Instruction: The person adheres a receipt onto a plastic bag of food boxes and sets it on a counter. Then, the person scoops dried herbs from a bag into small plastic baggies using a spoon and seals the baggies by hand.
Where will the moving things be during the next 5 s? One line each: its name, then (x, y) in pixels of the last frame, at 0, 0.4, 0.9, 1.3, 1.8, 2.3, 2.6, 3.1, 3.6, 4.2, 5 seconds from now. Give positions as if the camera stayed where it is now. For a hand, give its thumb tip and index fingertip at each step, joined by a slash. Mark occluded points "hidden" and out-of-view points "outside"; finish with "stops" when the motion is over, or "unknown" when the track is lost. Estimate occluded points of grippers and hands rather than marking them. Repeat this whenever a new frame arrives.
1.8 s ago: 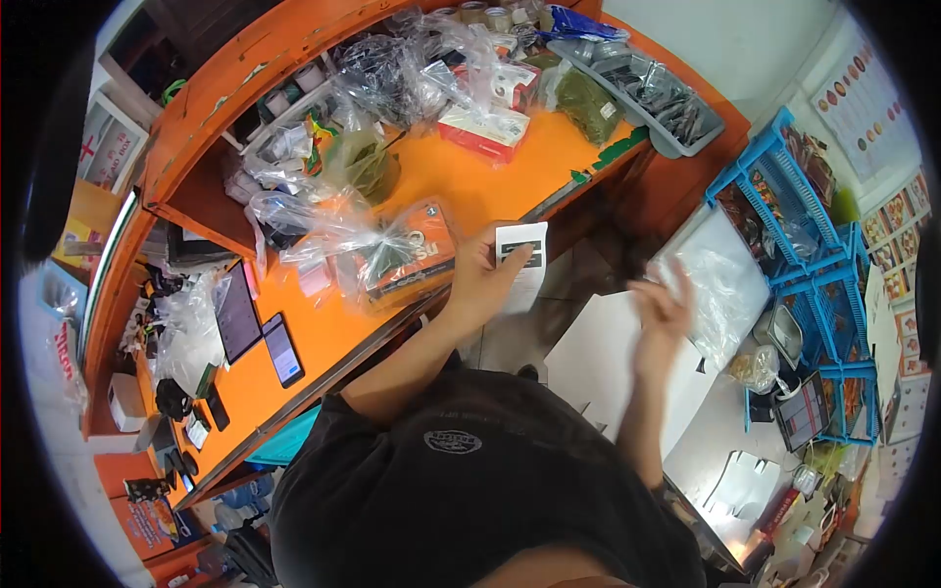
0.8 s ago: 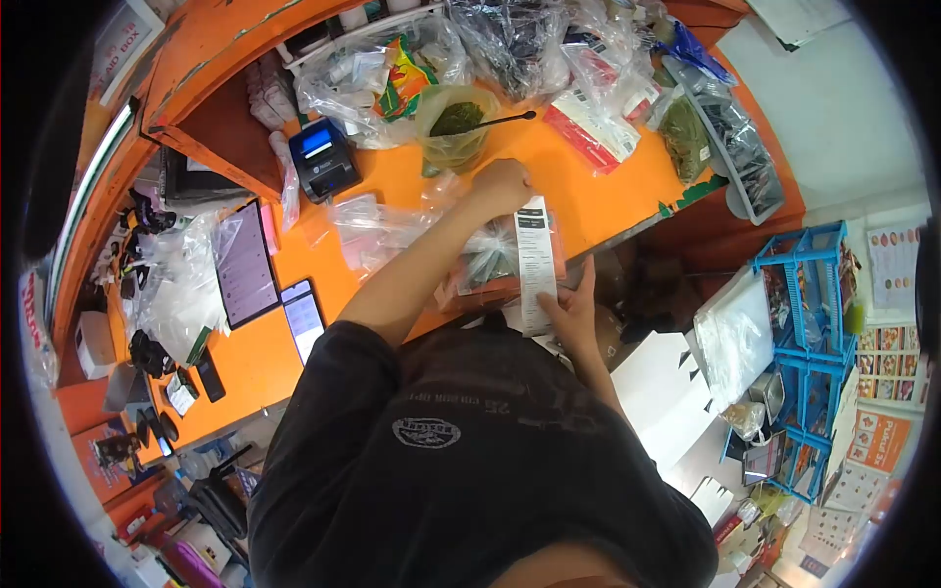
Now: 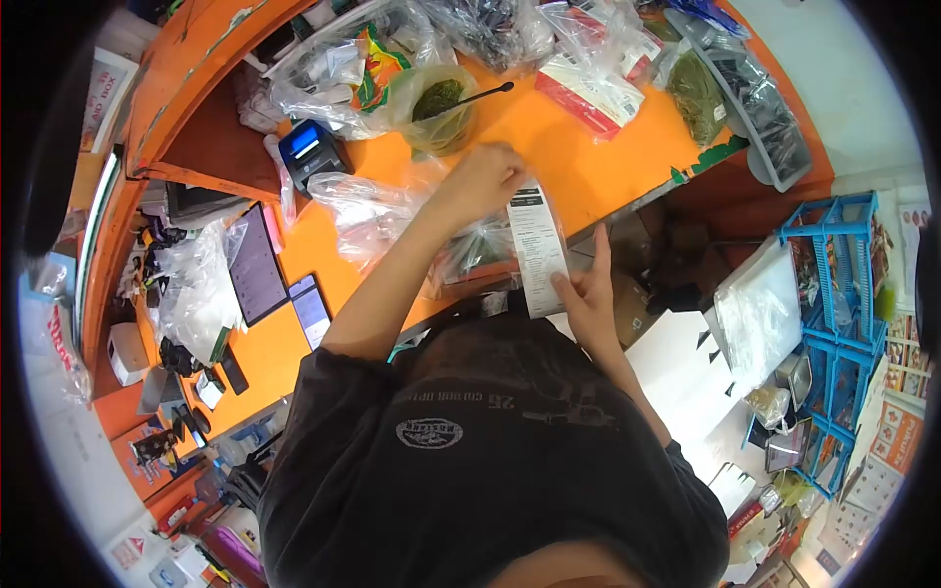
white paper receipt: (538, 250) (540, 258) (535, 245) (534, 242) (534, 242) (532, 240) (530, 233) (439, 264) (339, 247) (295, 199) (443, 202)
clear plastic bag of food boxes: (478, 247) (478, 247) (478, 247) (478, 247) (478, 247) (489, 248) (483, 252) (374, 293) (275, 278) (231, 213) (302, 216)
left hand: (522, 178)/(527, 167) (529, 187)/(527, 160) (531, 300)/(538, 298) (527, 303)/(537, 297) (498, 276)/(490, 255) (477, 252)/(459, 220) (454, 233)/(471, 218) (290, 311)/(341, 305) (214, 303)/(249, 265) (186, 262)/(216, 262) (398, 248)/(402, 243)
right hand: (557, 278)/(601, 231) (555, 298)/(602, 249) (566, 292)/(580, 274) (538, 306)/(535, 317) (530, 299)/(528, 311) (526, 294)/(525, 306) (519, 278)/(516, 288) (467, 293)/(462, 261) (394, 284)/(385, 256) (359, 234)/(351, 203) (405, 272)/(394, 208)

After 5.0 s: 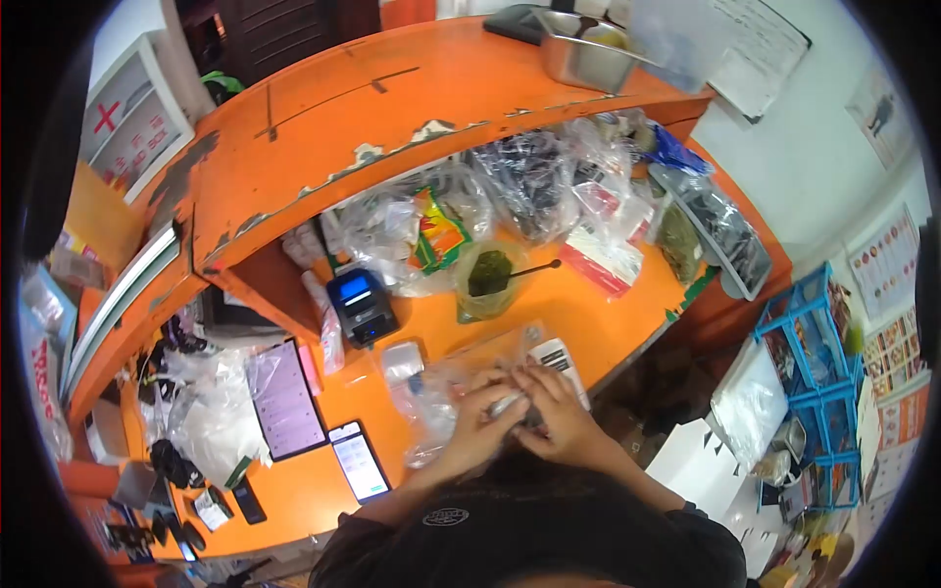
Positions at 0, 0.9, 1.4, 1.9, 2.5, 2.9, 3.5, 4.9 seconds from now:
clear plastic bag of food boxes: (478, 382) (676, 199) (625, 196) (628, 195) (719, 282) (452, 95) (319, 58) hidden
left hand: (527, 406)/(524, 402) (574, 371)/(573, 351) (550, 372)/(545, 359) (508, 415)/(502, 401) (473, 408)/(465, 383) (274, 176)/(250, 174) (279, 173)/(263, 182) (365, 375)/(363, 372)
right hand: (527, 423)/(524, 376) (712, 163)/(702, 164) (636, 156)/(652, 146) (642, 150)/(656, 145) (773, 148)/(758, 165) outside (311, 21)/outside (523, 401)/(525, 406)

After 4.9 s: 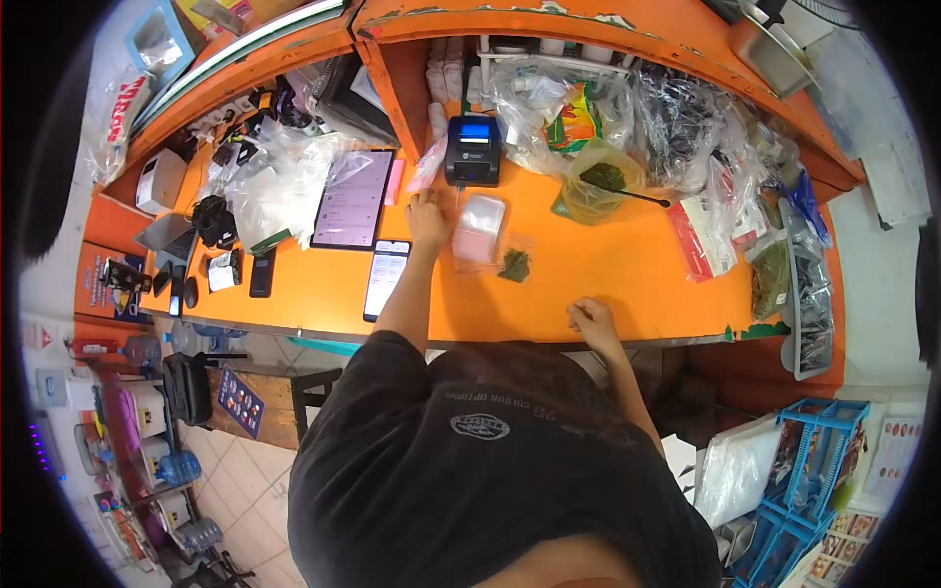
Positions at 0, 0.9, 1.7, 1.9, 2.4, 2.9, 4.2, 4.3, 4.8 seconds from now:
long black spoon: (637, 196) (637, 196) (637, 196) (637, 196) (637, 196) (637, 196) (625, 165) stops
small clear zip baggie: (428, 196) (558, 239) (558, 221) (548, 230) (546, 227) (547, 216) (548, 193) (550, 194) (563, 205)
left hand: (445, 207)/(444, 204) (565, 248)/(561, 234) (556, 241)/(541, 212) (547, 226)/(531, 211) (546, 226)/(533, 211) (555, 228)/(545, 200) (559, 216)/(552, 185) (560, 216)/(554, 186) (568, 217)/(565, 193)
right hand: (570, 307)/(568, 313) (568, 228)/(567, 230) (572, 232)/(571, 223) (557, 231)/(556, 225) (546, 236)/(547, 229) (547, 236)/(551, 228) (604, 174)/(601, 169) (606, 168)/(603, 164) (610, 166)/(606, 168)

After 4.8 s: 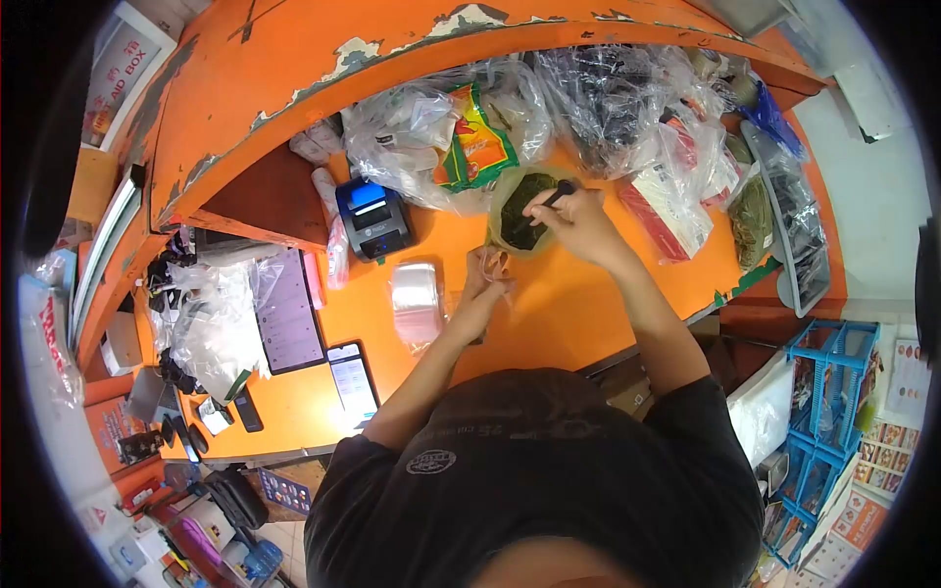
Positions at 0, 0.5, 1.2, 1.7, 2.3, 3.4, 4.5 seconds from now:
long black spoon: (551, 200) (581, 198) (635, 160) (598, 216) (630, 184) (579, 218) hidden
small clear zip baggie: (497, 269) (450, 254) (545, 190) (543, 184) (533, 188) (531, 207) (559, 212)
left hand: (507, 284)/(496, 251) (488, 272)/(457, 224) (561, 222)/(556, 177) (565, 209)/(557, 172) (556, 212)/(544, 174) (538, 226)/(532, 204) (551, 203)/(547, 167)
right hand: (539, 206)/(535, 205) (595, 188)/(583, 192) (669, 144)/(651, 149) (604, 231)/(592, 222) (652, 195)/(640, 187) (589, 212)/(586, 208) (580, 214)/(577, 210)

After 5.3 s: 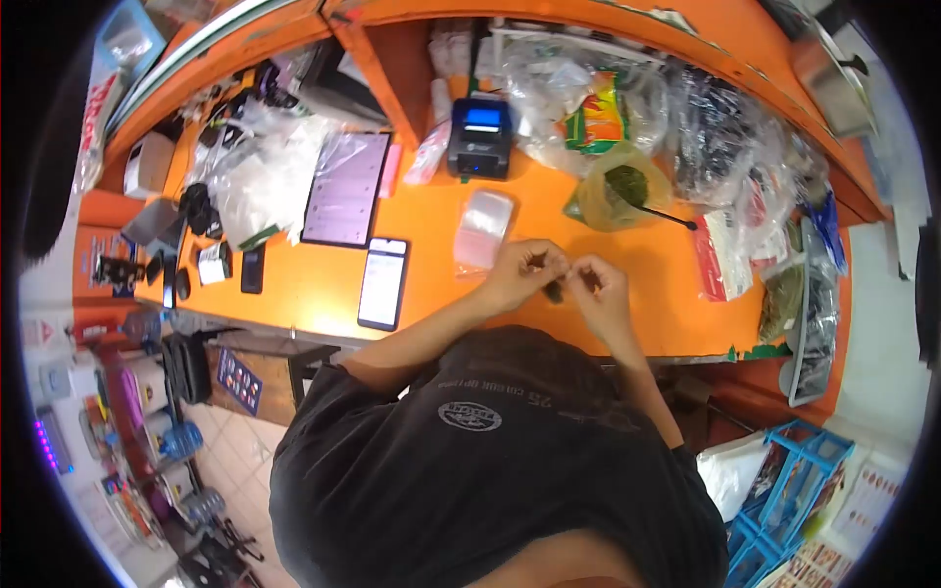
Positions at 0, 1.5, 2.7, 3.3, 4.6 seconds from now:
open bag of dried herbs: (622, 190) (622, 190) (627, 189) (649, 188) (627, 186)
small clear zip baggie: (556, 284) (500, 298) stops
small clear zip baggie: hidden (445, 205) (637, 230) (691, 220) (613, 244)
left hand: (563, 264)/(566, 267) (460, 217)/(458, 209) (592, 200)/(601, 169) (674, 195)/(665, 190) (613, 261)/(613, 219)
right hand: (570, 271)/(571, 274) (572, 291)/(574, 291) (635, 228)/(631, 230) (682, 230)/(681, 230) (629, 247)/(632, 246)

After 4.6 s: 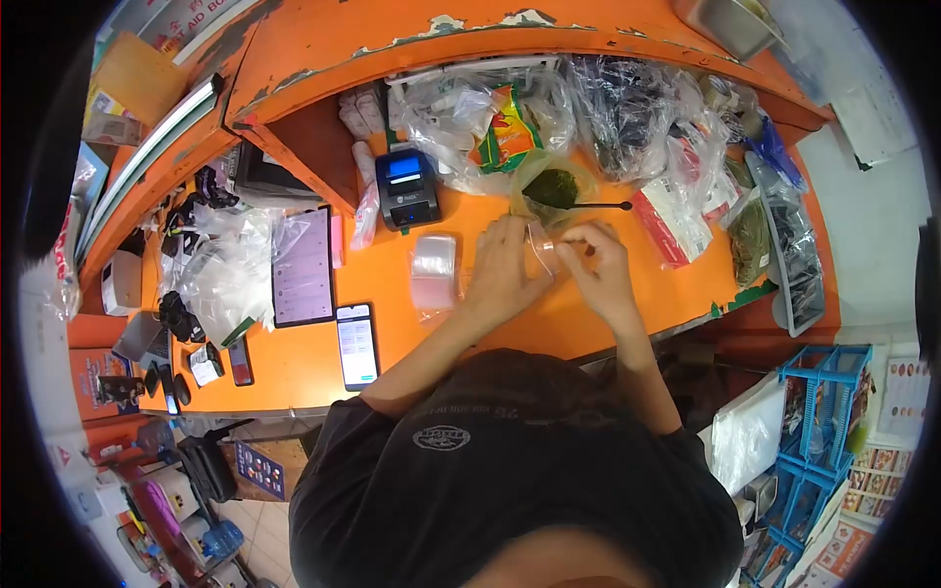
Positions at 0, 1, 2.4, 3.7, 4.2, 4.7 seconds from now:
long black spoon: (588, 206) (591, 184) (586, 205) (589, 201) (633, 185) (642, 154)
small clear zip baggie: (541, 253) (516, 241) (518, 238) (477, 223) (563, 140) (575, 173)
left hand: (549, 269)/(534, 230) (538, 253)/(514, 218) (533, 247)/(523, 228) (496, 227)/(479, 202) (582, 164)/(574, 124) (580, 190)/(578, 157)
right hand: (556, 251)/(560, 249) (581, 183)/(580, 183) (573, 205)/(569, 200) (591, 193)/(584, 195) (656, 176)/(645, 179) (663, 143)/(650, 148)

